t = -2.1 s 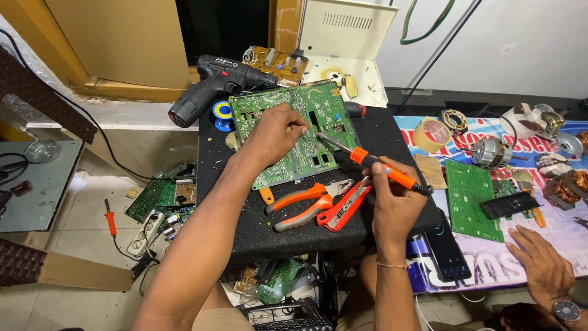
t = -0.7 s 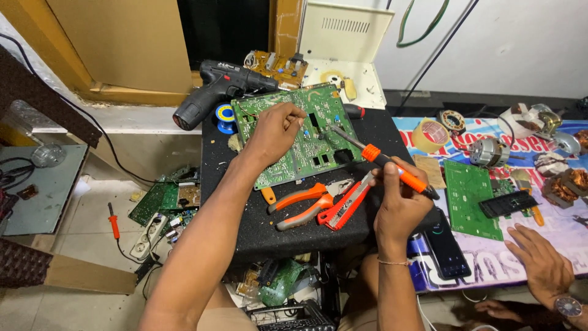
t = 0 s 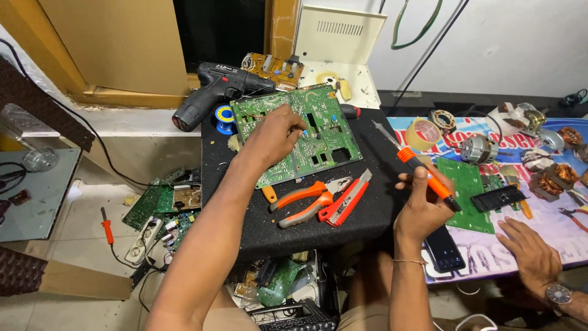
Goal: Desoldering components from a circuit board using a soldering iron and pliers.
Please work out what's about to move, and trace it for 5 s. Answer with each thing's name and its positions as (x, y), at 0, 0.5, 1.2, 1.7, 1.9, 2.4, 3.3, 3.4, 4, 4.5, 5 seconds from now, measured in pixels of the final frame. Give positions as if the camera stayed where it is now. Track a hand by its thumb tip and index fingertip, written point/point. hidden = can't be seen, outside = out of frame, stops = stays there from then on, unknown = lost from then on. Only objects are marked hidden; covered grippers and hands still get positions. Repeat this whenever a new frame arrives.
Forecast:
orange soldering iron with black grip: (415, 165) (416, 166) (415, 168) (415, 168) (415, 168) (413, 168) (410, 166) (409, 166) (402, 174) (381, 172) (377, 176)
thin solder wire: (302, 131) (302, 130) (303, 126) (290, 103) (270, 94) (253, 90) (264, 117) (265, 117) (259, 112) hidden hidden
left hand: (297, 134)/(301, 131) (299, 136)/(300, 133) (299, 128)/(302, 128) (285, 111)/(289, 107) (267, 100)/(268, 97) (250, 90)/(246, 97) (257, 126)/(261, 123) (257, 127)/(259, 124) (253, 113)/(252, 117) (260, 109)/(253, 94) (261, 107)/(260, 83)
right hand: (422, 167)/(427, 167) (423, 168)/(429, 167) (421, 168)/(426, 168) (421, 168)/(425, 167) (420, 168)/(425, 167) (424, 170)/(425, 169) (422, 167)/(424, 168) (422, 168)/(424, 168) (419, 179)/(416, 177) (394, 178)/(393, 173) (389, 181)/(388, 176)

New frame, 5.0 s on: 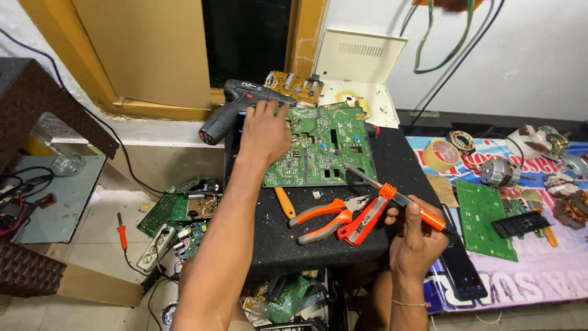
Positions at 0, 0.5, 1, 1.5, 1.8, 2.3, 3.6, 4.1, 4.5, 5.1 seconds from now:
orange soldering iron with black grip: (400, 199) (400, 199) (407, 194) (381, 176) (377, 176) (376, 176) (373, 175) stops
large green circuit board with cutouts: (318, 145) (320, 154) (317, 135) (325, 140) stops
left hand: (283, 126)/(283, 103) (298, 129)/(280, 118) (294, 118)/(273, 109) (298, 122)/(281, 121) (291, 117)/(288, 120) (292, 118)/(297, 118) stops
right hand: (412, 205)/(411, 199) (413, 207)/(413, 200) (423, 202)/(418, 196) (394, 178)/(392, 175) (387, 180)/(387, 175) (386, 181)/(386, 175) (380, 180)/(383, 173) (379, 180)/(382, 173) (377, 179)/(379, 173) (375, 181)/(379, 174)

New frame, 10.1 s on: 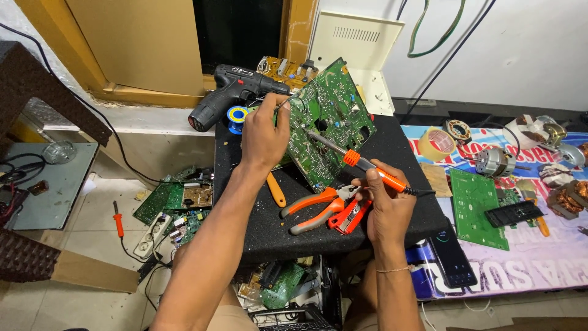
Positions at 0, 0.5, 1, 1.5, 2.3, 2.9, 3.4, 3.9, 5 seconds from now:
orange soldering iron with black grip: (365, 165) (366, 164) (366, 164) (364, 166) (379, 167) (376, 168) (370, 170) stops
thin solder wire: (293, 97) (293, 97) (294, 97) (292, 99) (282, 111) (280, 114) (278, 114) (284, 113) (284, 113)
left hand: (285, 106)/(289, 103) (285, 106)/(289, 103) (284, 105)/(288, 103) (283, 106)/(287, 105) (274, 117)/(272, 115) (272, 121)/(271, 116) (276, 120)/(270, 108) (281, 139)/(277, 138) (290, 143)/(288, 140)
right hand: (369, 170)/(374, 163) (372, 171)/(375, 163) (370, 171)/(375, 163) (370, 171)/(373, 164) (387, 169)/(388, 165) (385, 171)/(387, 166) (379, 172)/(380, 168) stops

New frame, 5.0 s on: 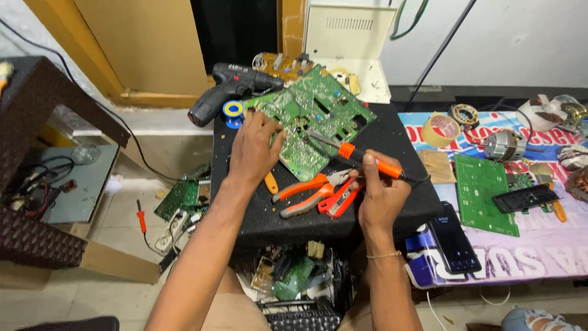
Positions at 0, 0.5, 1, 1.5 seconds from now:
orange soldering iron with black grip: (359, 157) (374, 155) (383, 153) (380, 152)
left hand: (280, 134)/(278, 132) (292, 123)/(287, 124) (308, 100)/(304, 98) (309, 99)/(305, 93)
right hand: (367, 155)/(369, 153) (380, 156)/(384, 153) (389, 159)/(393, 155) (386, 162)/(391, 155)

